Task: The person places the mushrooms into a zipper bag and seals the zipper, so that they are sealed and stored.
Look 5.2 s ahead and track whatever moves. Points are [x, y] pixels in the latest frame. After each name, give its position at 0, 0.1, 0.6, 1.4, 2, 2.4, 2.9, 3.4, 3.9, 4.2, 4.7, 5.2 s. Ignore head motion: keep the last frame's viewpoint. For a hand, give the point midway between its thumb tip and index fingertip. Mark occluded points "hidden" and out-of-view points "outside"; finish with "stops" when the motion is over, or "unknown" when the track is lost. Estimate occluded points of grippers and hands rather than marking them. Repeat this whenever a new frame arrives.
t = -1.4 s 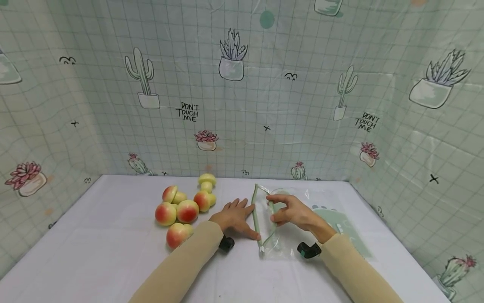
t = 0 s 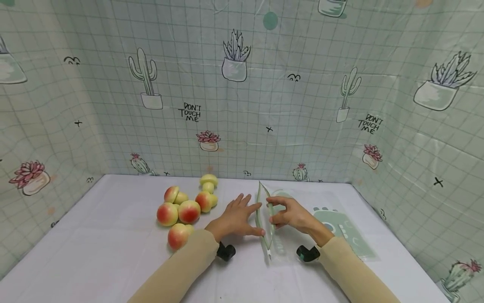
yellow toy mushroom with red cap: [180, 236] [180, 236] [180, 236] [180, 236] [180, 236] [180, 236] [180, 236] [183, 238] [183, 239] [186, 238] [196, 238] [210, 238]
left hand: [265, 217] [264, 218] [265, 223] [232, 224] [207, 226] [201, 231] [198, 232] [197, 234] [196, 236] [198, 237] [207, 238] [220, 238]

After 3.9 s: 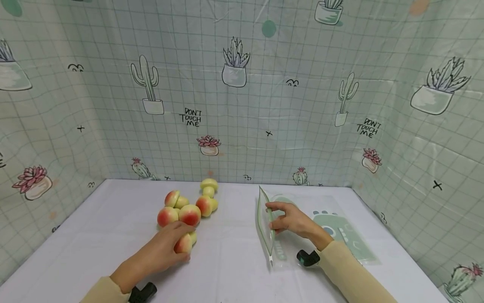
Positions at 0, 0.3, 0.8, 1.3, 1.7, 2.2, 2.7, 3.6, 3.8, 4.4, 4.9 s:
yellow toy mushroom with red cap: [183, 242] [186, 242] [196, 242] [211, 241] [221, 231] [234, 224] [250, 219] [252, 215] [253, 212] [254, 209] [255, 208]
left hand: [196, 239] [198, 241] [207, 241] [220, 242] [230, 231] [243, 224] [258, 220] [258, 214] [257, 211] [259, 208] [258, 207]

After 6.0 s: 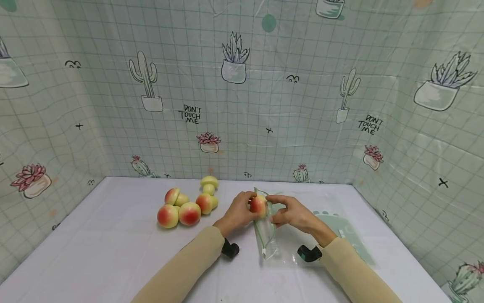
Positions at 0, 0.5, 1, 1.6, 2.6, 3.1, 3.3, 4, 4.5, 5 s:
left hand: [260, 204] [261, 206] [262, 205] [262, 205] [255, 206] [245, 214] [241, 218] [224, 219] [214, 215] [198, 209]

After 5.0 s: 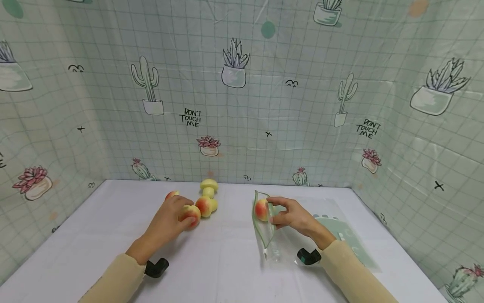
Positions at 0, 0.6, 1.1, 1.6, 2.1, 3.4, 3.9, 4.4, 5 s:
yellow toy mushroom with red cap: [168, 219] [168, 219] [168, 218] [168, 218] [168, 216] [169, 202] [178, 204] [186, 207] [195, 211]
left hand: [197, 211] [182, 211] [177, 214] [176, 214] [173, 212] [173, 200] [183, 203] [191, 206] [198, 211]

